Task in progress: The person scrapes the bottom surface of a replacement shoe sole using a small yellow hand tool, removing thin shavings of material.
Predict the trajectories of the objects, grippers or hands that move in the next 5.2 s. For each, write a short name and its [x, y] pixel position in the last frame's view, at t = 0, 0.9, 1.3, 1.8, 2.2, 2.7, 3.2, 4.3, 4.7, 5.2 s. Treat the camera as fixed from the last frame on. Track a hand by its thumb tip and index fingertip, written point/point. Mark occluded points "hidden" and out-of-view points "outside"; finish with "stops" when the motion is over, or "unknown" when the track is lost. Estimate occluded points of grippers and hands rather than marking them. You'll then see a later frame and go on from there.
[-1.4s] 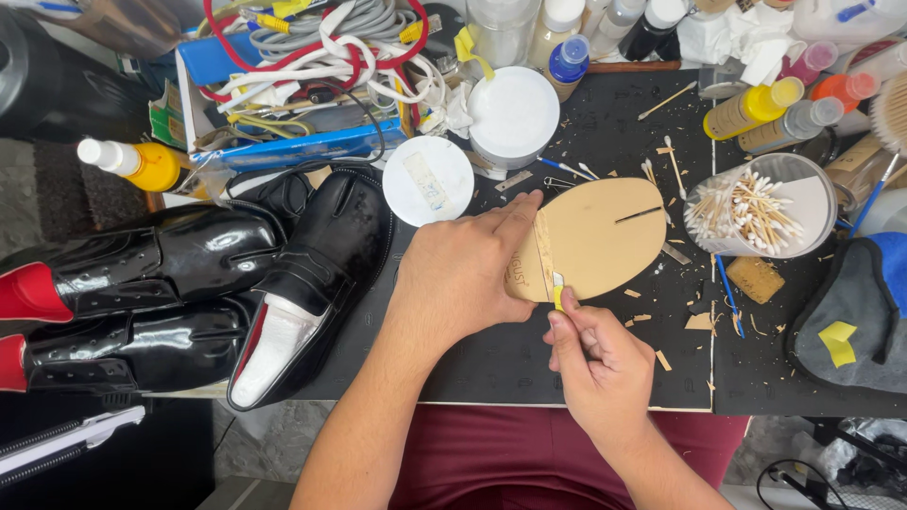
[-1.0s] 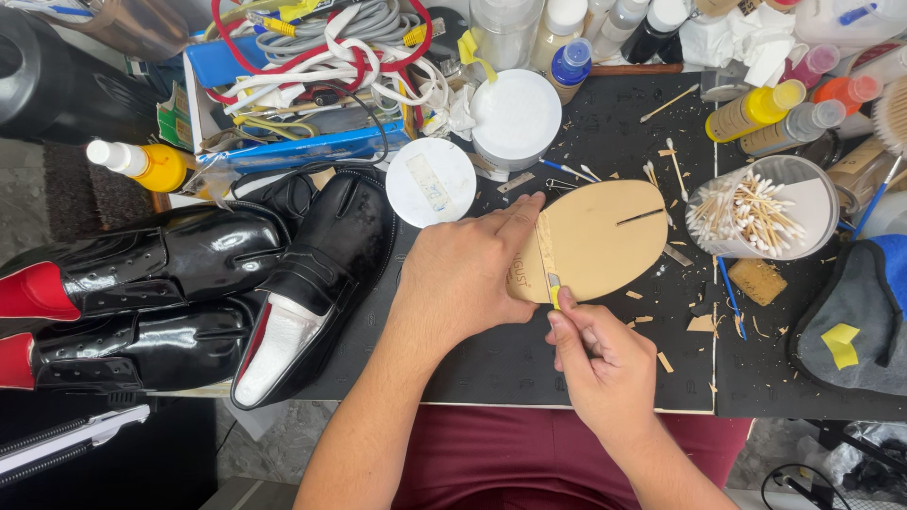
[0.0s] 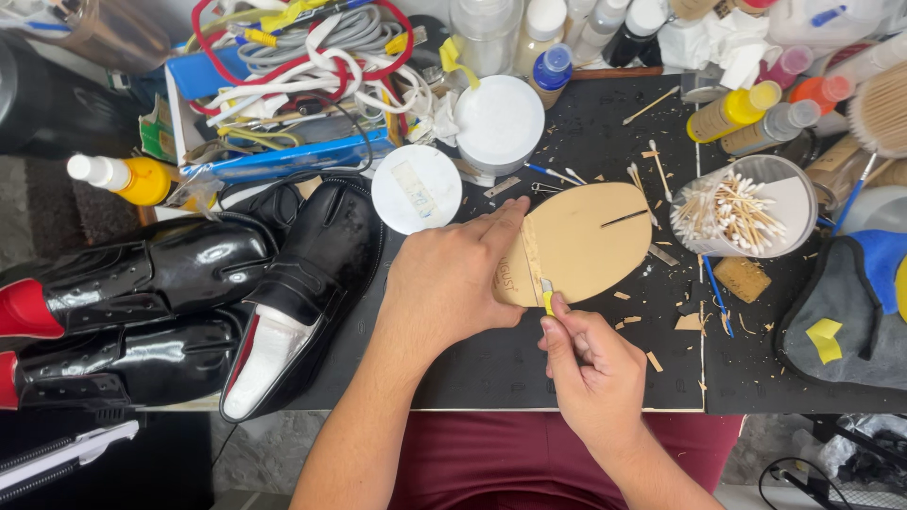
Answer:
black shoe with tan split-toe sole: [561, 246] [563, 246] [561, 252] [551, 252] [563, 287] [550, 280] [535, 265] [535, 260] [548, 273] [383, 311]
small yellow craft knife: [548, 302] [543, 291] [544, 306] [637, 375] [646, 369] [653, 376] [654, 378] [647, 381] [663, 338] [669, 337]
left hand: [516, 308]/[521, 195] [526, 309]/[523, 194] [520, 306]/[523, 192] [532, 259]/[525, 202] [539, 334]/[536, 294] [539, 324]/[539, 318] [532, 296]/[528, 297] [526, 320]/[505, 251] [503, 334]/[473, 248] [404, 395]/[339, 310]
right hand: [547, 324]/[546, 307] [542, 315]/[539, 293] [551, 322]/[547, 297] [642, 383]/[644, 373] [646, 371]/[649, 361] [650, 376]/[651, 367] [650, 378]/[652, 370] [642, 377]/[639, 365] [647, 338]/[660, 324] [664, 313]/[671, 298]

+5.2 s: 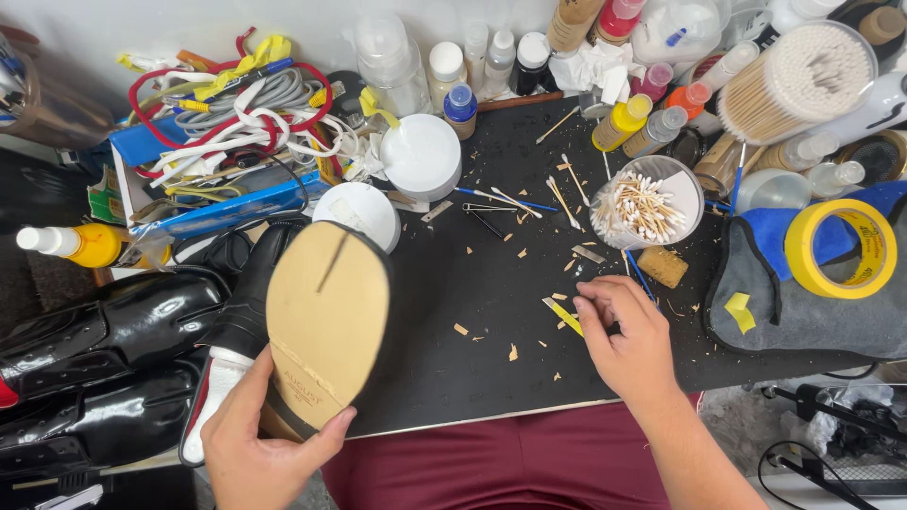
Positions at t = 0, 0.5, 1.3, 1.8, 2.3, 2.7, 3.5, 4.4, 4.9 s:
black shoe with tan split-toe sole: [320, 334] [397, 358] [369, 337] [425, 332] [489, 305] [500, 283] [510, 263] [490, 264] [482, 271]
small yellow craft knife: [567, 317] [586, 313] [618, 306] [618, 306] [618, 306] [618, 306] [618, 306] [587, 308] [526, 292]
clear open tub of cotton swabs: [648, 204] [648, 204] [648, 204] [648, 204] [625, 185] [539, 100] [524, 145] stops
left hand: [348, 410]/[277, 338] [373, 420]/[344, 330] [344, 405]/[301, 309] [406, 394]/[372, 299] [455, 356]/[446, 258] [458, 341]/[452, 241] [471, 325]/[460, 224] [464, 325]/[445, 236] [477, 315]/[438, 231]
right hand: [581, 303]/[584, 289] [554, 295]/[560, 282] [667, 295]/[677, 277] [671, 292]/[679, 272] [638, 214]/[672, 201] [553, 145]/[585, 121] [563, 262]/[577, 195] [575, 324]/[584, 312] [540, 313]/[540, 288]

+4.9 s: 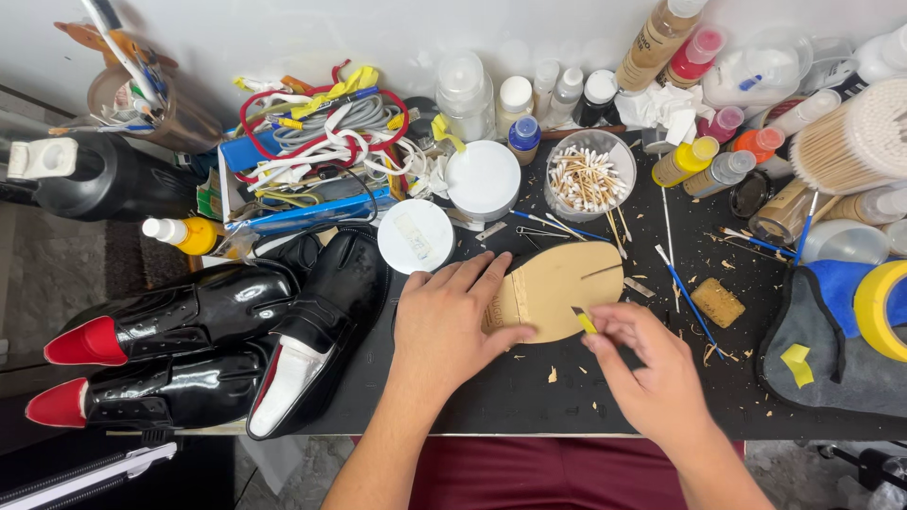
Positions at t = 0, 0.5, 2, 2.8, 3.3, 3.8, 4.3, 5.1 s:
small yellow craft knife: [587, 323] [553, 295] [541, 330] [537, 325] [534, 322] [528, 319] stops
left hand: [532, 337]/[502, 253] [508, 286]/[503, 263] [499, 283]/[500, 263] [497, 283]/[500, 264] [496, 284]/[499, 264] [509, 279]/[499, 263] stops
right hand: [595, 341]/[596, 317] [547, 303]/[547, 287] [553, 340]/[547, 325] [551, 335]/[547, 320] [543, 328]/[539, 313] [544, 325]/[537, 311] [546, 328]/[539, 312] [549, 342]/[538, 329]

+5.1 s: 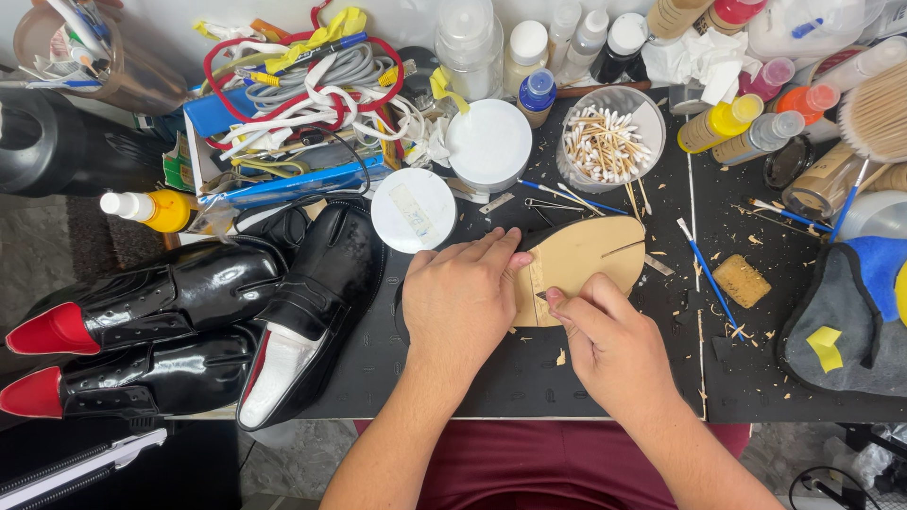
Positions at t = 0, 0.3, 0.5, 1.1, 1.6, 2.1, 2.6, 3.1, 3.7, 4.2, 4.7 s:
right hand: [562, 316]/[551, 302] [564, 322]/[550, 305] [565, 328]/[552, 311] [557, 311]/[550, 294] [563, 315]/[548, 295] [564, 331]/[552, 312] [557, 331]/[548, 318] [549, 332]/[543, 320] [560, 333]/[553, 325] [568, 314]/[554, 301] [561, 325]/[552, 310]

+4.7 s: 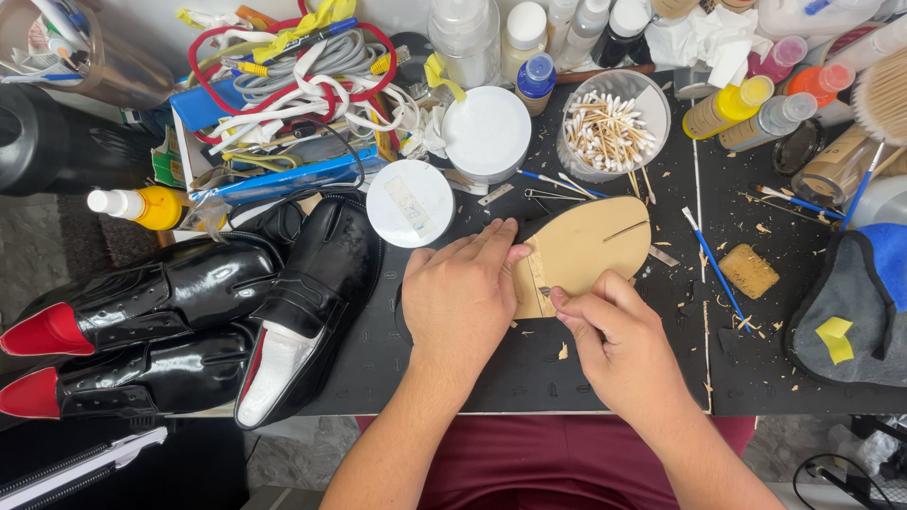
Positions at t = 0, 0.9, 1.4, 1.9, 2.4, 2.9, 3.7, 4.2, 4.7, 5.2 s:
black shoe with tan split-toe sole: [560, 256] [564, 253] [564, 256] [566, 254] [564, 254] [556, 274] [568, 266] [560, 268] [536, 275] [599, 271]
small yellow craft knife: [550, 293] [555, 288] [554, 294] [556, 310] [554, 322] [606, 268] [596, 211] [599, 214] [598, 230] hidden
left hand: [514, 245]/[508, 223] [515, 243]/[509, 221] [516, 248]/[512, 223] [512, 248]/[509, 220] [512, 252]/[507, 223] [520, 261]/[523, 243] [532, 294]/[543, 271] [537, 262]/[534, 246] [533, 315]/[499, 241] [603, 274]/[573, 234]
right hand: [562, 316]/[553, 301] [574, 303]/[560, 292] [563, 313]/[563, 308] [560, 327]/[555, 316] [553, 325]/[549, 310] [605, 275]/[615, 266] [594, 212]/[593, 210] [593, 218]/[595, 212] [588, 232]/[591, 229] [642, 232]/[645, 230]

